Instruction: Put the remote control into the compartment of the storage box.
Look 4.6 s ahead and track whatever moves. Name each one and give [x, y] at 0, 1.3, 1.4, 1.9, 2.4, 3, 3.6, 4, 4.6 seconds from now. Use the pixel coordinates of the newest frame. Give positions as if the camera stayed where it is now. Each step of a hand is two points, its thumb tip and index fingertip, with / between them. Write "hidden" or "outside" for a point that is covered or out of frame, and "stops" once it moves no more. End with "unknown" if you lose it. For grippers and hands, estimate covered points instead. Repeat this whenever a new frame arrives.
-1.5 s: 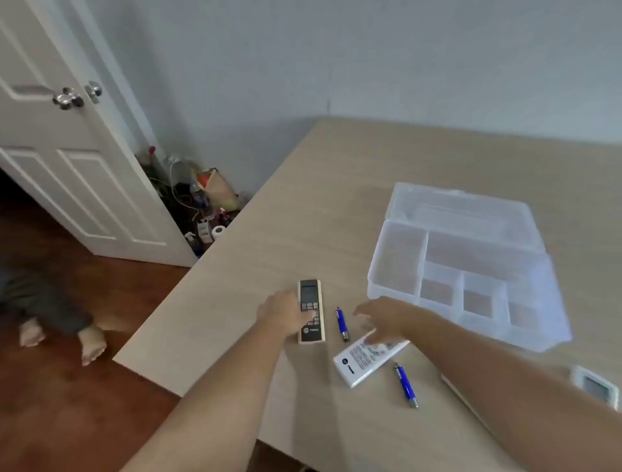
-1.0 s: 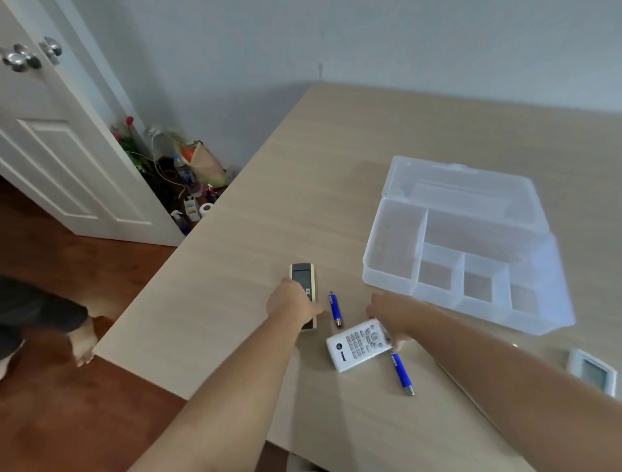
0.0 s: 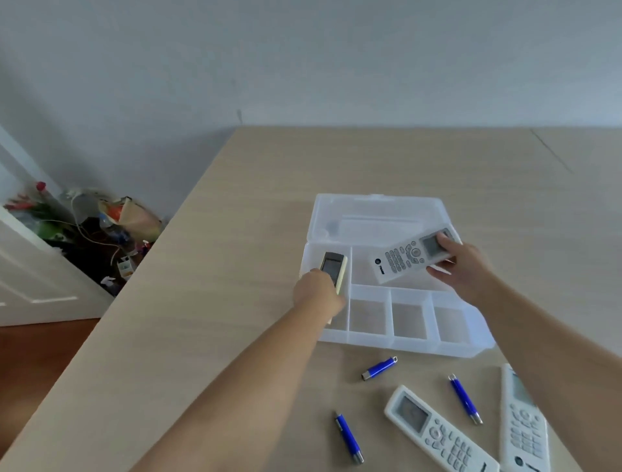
black and cream remote control: [330, 279] [314, 288] [315, 288] [314, 288] [315, 292] stops
white remote control: [415, 255] [397, 266] [392, 268] [387, 271] [390, 278] stops
white remote control: [442, 436] [442, 436] [442, 436] [442, 436] [442, 436] [442, 441] [435, 404] [359, 307] [353, 248]
white remote control: [525, 423] [525, 423] [525, 423] [525, 423] [525, 423] [550, 447] [569, 389] [480, 285] [390, 263]
left hand: [335, 297]/[322, 286] [350, 292]/[351, 295] [347, 294]/[350, 296] [341, 295]/[351, 298] [385, 261]/[383, 253] [413, 446]/[423, 405] [429, 394]/[429, 382] [394, 273]/[379, 293] [368, 257]/[362, 218]
right hand: [434, 240]/[434, 245] [419, 260]/[416, 262] [412, 267]/[416, 274] [393, 287]/[417, 277] [462, 255]/[463, 254] [506, 413]/[538, 401] [523, 351]/[526, 353] [486, 255]/[482, 261] [410, 263]/[409, 265]

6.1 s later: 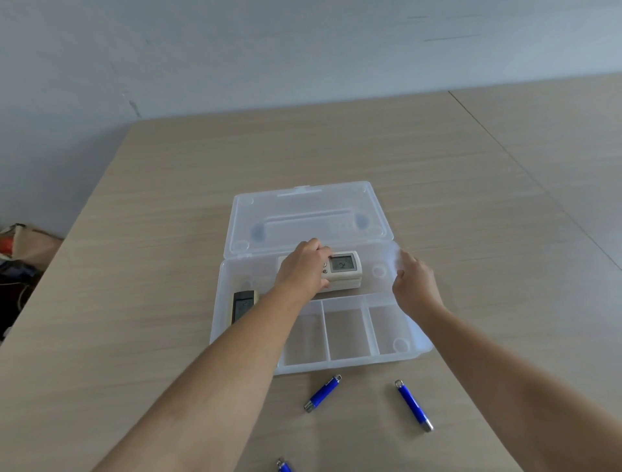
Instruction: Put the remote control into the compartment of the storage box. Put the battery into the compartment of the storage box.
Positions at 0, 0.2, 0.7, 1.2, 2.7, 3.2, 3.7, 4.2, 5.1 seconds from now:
blue cylindrical battery: [199, 444] [199, 444] [199, 444] [193, 439] [352, 320] [380, 329] [404, 337] stops
blue cylindrical battery: [284, 466] [284, 466] [284, 466] [298, 462] [405, 334] stops
blue cylindrical battery: [323, 392] [323, 392] [323, 392] [323, 392] [323, 392] [327, 389] [331, 385] [335, 382] [331, 320]
blue cylindrical battery: [414, 406] [414, 406] [414, 406] [414, 406] [414, 406] [414, 406] [414, 406] [414, 406] [398, 327]
left hand: [328, 283]/[331, 250] [333, 280]/[327, 249] [226, 353]/[208, 374] [209, 441]/[185, 467] [358, 323]/[355, 294] [397, 326]/[395, 313] [388, 317]/[392, 322] [348, 387]/[337, 386] [342, 342]/[339, 354]
right hand: [409, 275]/[398, 251] [405, 277]/[400, 250] [302, 388]/[305, 394] outside [419, 319]/[414, 327] [426, 329]/[422, 312] [425, 331]/[424, 317] [415, 383]/[429, 387] [397, 320]/[394, 302]

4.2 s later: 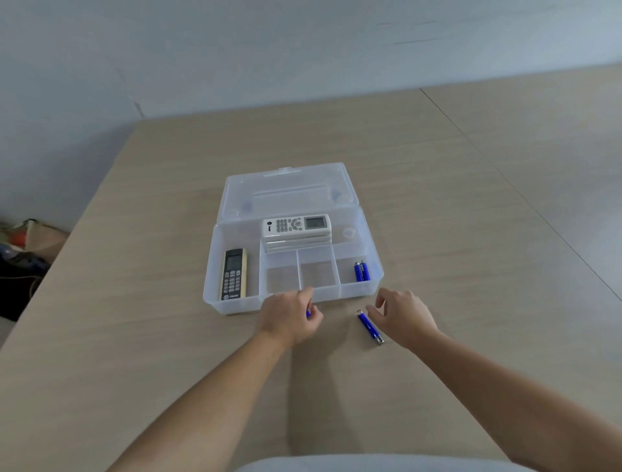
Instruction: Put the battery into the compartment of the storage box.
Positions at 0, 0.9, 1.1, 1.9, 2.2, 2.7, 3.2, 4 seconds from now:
blue cylindrical battery: [308, 311] [300, 256] [307, 245] [328, 245] [357, 277] stops
blue cylindrical battery: [370, 327] [352, 256] [348, 264] [353, 273] stops
left hand: [314, 305]/[307, 306] [305, 263]/[304, 272] [307, 251]/[307, 260] [329, 245]/[331, 229] [348, 256]/[351, 255] [353, 262]/[353, 262] [350, 273]/[357, 260] [350, 264]/[349, 262]
right hand: [369, 305]/[381, 309] [351, 251]/[349, 238] [348, 257]/[344, 250] [366, 241]/[360, 246] [376, 255]/[372, 244] [375, 254]/[373, 243] stops

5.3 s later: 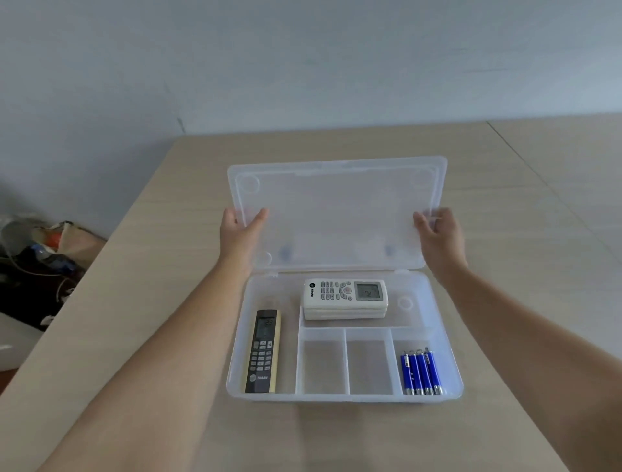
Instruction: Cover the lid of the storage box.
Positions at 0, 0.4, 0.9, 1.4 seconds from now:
translucent storage box lid: [338, 214] [342, 255] [341, 344] [342, 348]
left hand: [265, 209]/[251, 216] [257, 242]/[250, 233] [260, 405]/[267, 374] [314, 467]/[292, 380]
right hand: [418, 213]/[423, 216] [446, 242]/[442, 229] [457, 416]/[435, 399] [384, 463]/[387, 386]

